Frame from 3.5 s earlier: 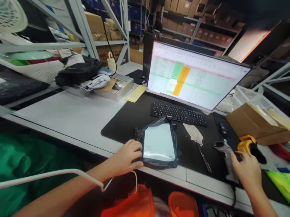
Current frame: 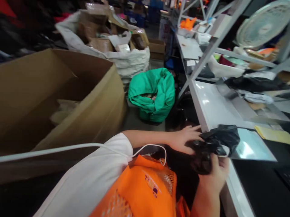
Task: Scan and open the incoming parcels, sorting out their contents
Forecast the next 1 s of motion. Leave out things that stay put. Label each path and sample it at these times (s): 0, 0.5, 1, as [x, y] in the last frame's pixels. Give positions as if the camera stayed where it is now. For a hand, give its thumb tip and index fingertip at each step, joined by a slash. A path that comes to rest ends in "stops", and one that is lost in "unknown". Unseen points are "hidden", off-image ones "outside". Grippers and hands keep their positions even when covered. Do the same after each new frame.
right hand: [205, 149]/[211, 143] [190, 159]/[192, 148] [234, 211]/[228, 198]

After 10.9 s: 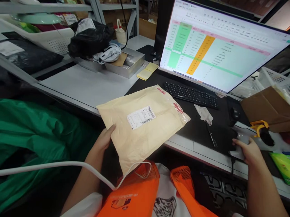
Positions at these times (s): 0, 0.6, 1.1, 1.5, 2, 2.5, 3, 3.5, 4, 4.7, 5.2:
yellow padded envelope: [141, 124] [143, 125] [140, 123] [136, 123] [138, 124] [145, 117] [200, 104] [186, 114] [172, 102] [169, 113] [184, 121]
black utility knife: [211, 135] [211, 135] [211, 135] [211, 135] [211, 135] [219, 141] [261, 126] [224, 102] [232, 121] [237, 132] [237, 132]
left hand: [117, 124]/[120, 125] [102, 127]/[107, 131] [109, 103]/[106, 104] [107, 103]/[103, 106] [108, 104]/[106, 106] [122, 83]/[118, 88] [181, 59]/[160, 69] [186, 89]/[167, 94] [192, 76]/[180, 74] [212, 97]/[185, 98] [174, 67]/[156, 70]

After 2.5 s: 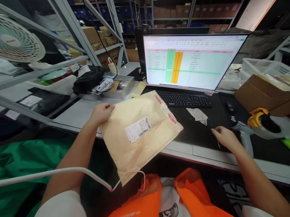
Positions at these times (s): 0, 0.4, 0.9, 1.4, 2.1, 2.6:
yellow padded envelope: [139, 131] [167, 112] [159, 122] [153, 114] [144, 125] [159, 129]
black utility knife: [217, 139] [220, 120] [176, 108] [222, 116] [227, 127] [227, 127]
left hand: [114, 107]/[112, 111] [134, 88]/[124, 96] [145, 105]/[137, 111] [158, 91]/[150, 91] [172, 105]/[155, 110] [142, 89]/[130, 94]
right hand: [212, 129]/[214, 132] [215, 122]/[214, 115] [184, 110]/[178, 101] [220, 120]/[219, 119] [164, 118]/[171, 118] [195, 145]/[209, 153]

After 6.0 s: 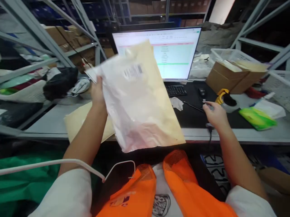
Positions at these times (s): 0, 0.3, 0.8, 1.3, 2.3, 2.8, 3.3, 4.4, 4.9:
grey barcode scanner: [209, 112] [212, 113] [202, 103] [185, 109] [195, 116] [205, 112] [212, 109] hidden hidden
white and yellow pouch: [140, 102] [145, 124] [151, 126] [157, 132] [157, 132] [157, 132] [157, 132] [162, 115] hidden
white and yellow beauty pouch: hidden [124, 127] [128, 130] [130, 128] [142, 126] [144, 130] [143, 135] [153, 144] hidden
left hand: [109, 80]/[112, 81] [126, 101]/[127, 103] [133, 97]/[133, 101] [131, 106]/[125, 99] [148, 146]/[152, 141] [149, 140]/[154, 122] [152, 120]/[151, 104] [144, 129]/[152, 126] unknown
right hand: [203, 106]/[202, 103] [212, 122]/[216, 121] [199, 113]/[202, 114] [188, 120]/[192, 121] [199, 131]/[201, 133] unknown

